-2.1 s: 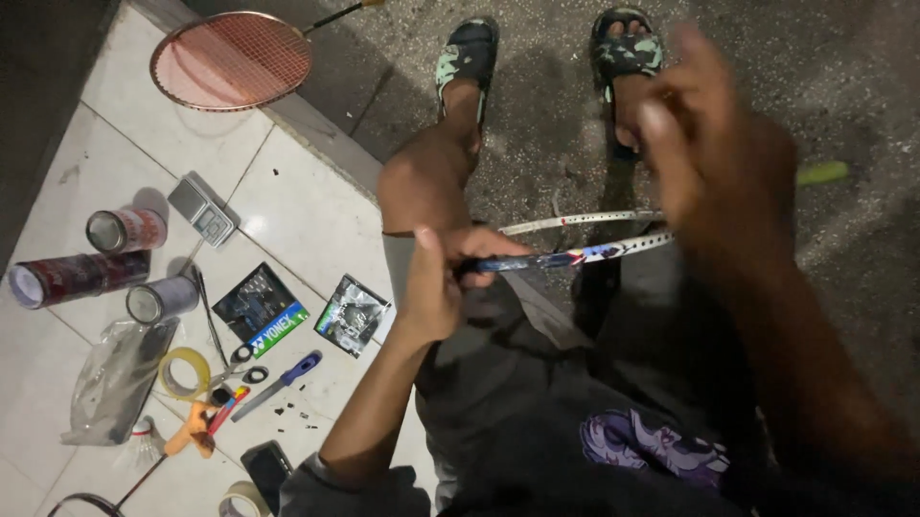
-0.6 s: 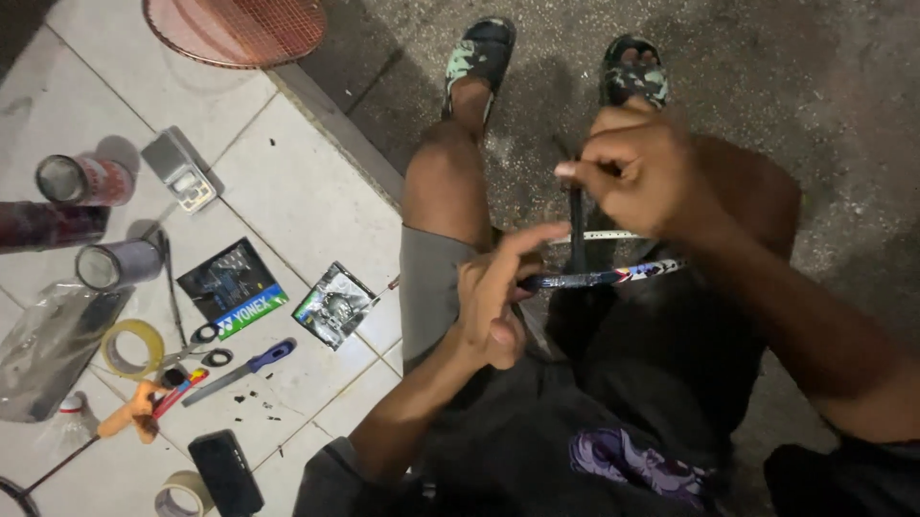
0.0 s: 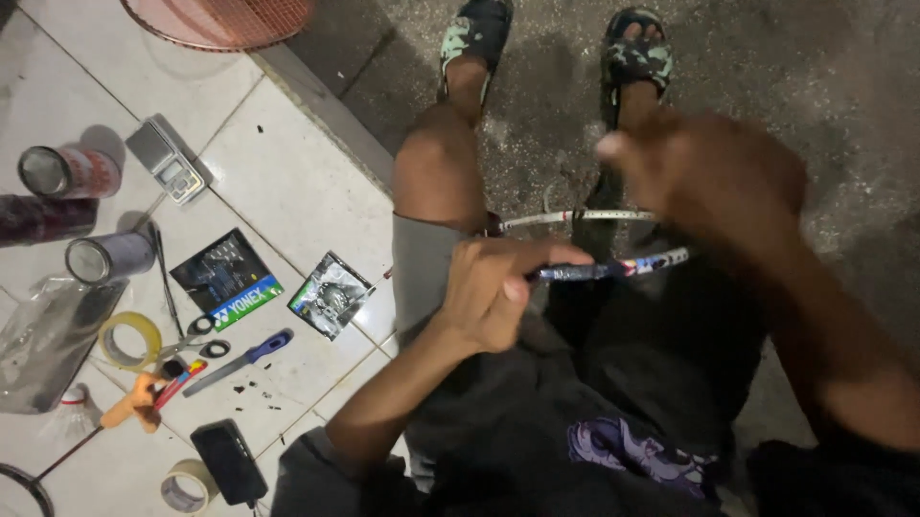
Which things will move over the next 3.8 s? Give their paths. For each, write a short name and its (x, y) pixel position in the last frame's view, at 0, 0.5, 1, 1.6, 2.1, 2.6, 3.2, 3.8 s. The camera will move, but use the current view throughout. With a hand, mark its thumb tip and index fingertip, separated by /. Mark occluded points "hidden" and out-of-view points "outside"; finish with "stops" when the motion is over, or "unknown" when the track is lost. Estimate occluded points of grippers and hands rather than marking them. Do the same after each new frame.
unstrung blue and white badminton racket: (618, 267) (622, 261) (620, 266) (612, 268) (617, 268) (615, 273) (617, 271) (603, 280)
thin black wrapping strip: (575, 234) (579, 267) (595, 297) (575, 217) (560, 215) (571, 250) (587, 302) (579, 247)
left hand: (518, 268)/(589, 258) (512, 229)/(590, 261) (511, 237)/(585, 262) (494, 350)/(541, 237) (500, 304)/(576, 244) (502, 250)/(581, 259) (505, 232)/(580, 268) (499, 341)/(533, 218)
right hand: (574, 224)/(588, 201) (598, 260)/(599, 290) (615, 383)/(619, 378) (554, 169)/(594, 187) (566, 223)/(576, 230) (649, 240)/(649, 140) (602, 329)/(585, 338) (566, 224)/(596, 221)

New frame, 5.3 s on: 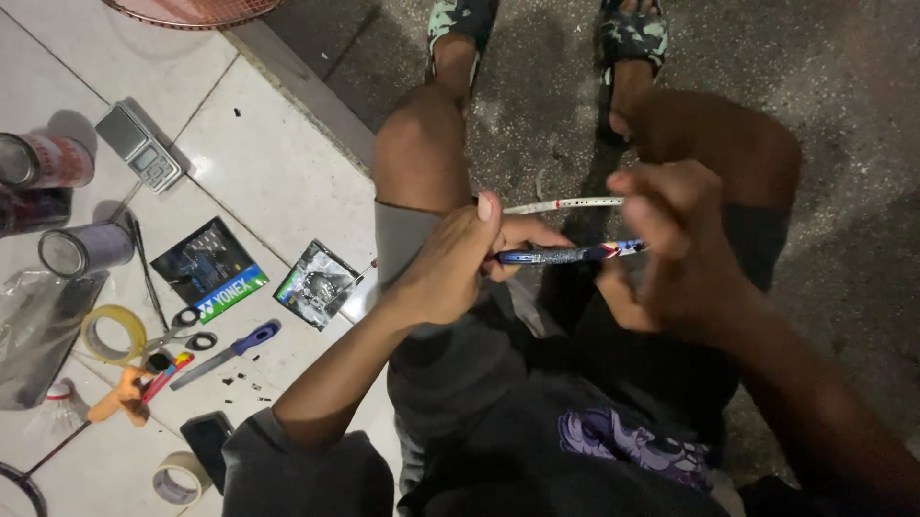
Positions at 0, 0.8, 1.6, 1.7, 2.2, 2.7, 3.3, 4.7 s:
unstrung blue and white badminton racket: (601, 251) (545, 271) (594, 280) (591, 278) (593, 264) (568, 270) (587, 284) (543, 275)
thin black wrapping strip: (578, 261) hidden (567, 247) (563, 245) (572, 268) (552, 271) (568, 278) hidden
left hand: (485, 200)/(568, 249) (488, 314)/(521, 194) (494, 268)/(577, 253) (488, 259)/(577, 261) (489, 225)/(573, 260) (487, 275)/(561, 225) (495, 361)/(552, 246) (490, 305)/(548, 205)
right hand: (612, 262)/(631, 210) (576, 269)/(580, 250) (571, 248)/(563, 255) (569, 253)/(570, 253) (583, 260)/(586, 269) (582, 298)/(571, 300) (555, 264)/(558, 271) (550, 288)/(554, 284)

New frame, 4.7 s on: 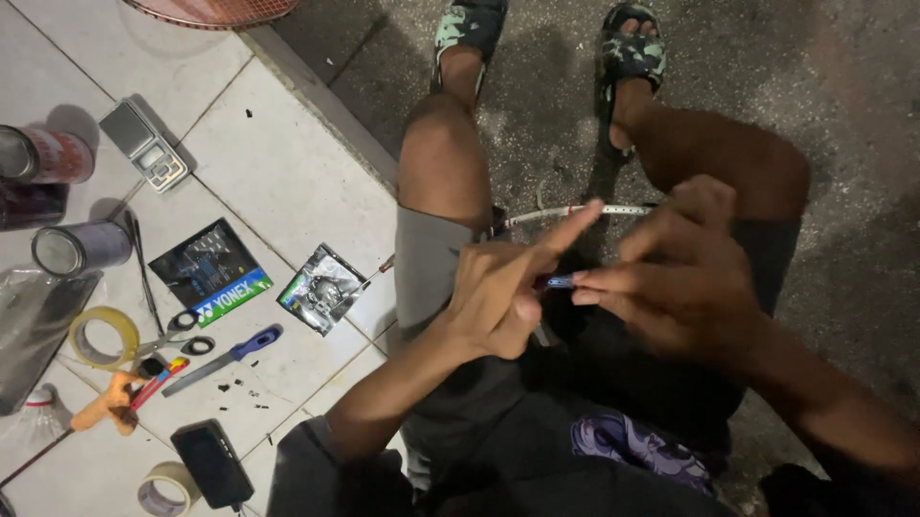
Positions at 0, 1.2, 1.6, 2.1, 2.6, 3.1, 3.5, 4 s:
unstrung blue and white badminton racket: (578, 279) (644, 253) (644, 260) (628, 264) (642, 259) (652, 253) (649, 263) (635, 262)
left hand: (531, 306)/(582, 210) (619, 383)/(636, 247) (616, 177)/(631, 226) (634, 149)/(596, 185) (612, 382)/(659, 350) (616, 387)/(646, 266) (652, 134)/(645, 150) (649, 143)/(600, 194)
right hand: (582, 292)/(586, 288) (732, 187)/(728, 148) (733, 194)/(725, 155) stops

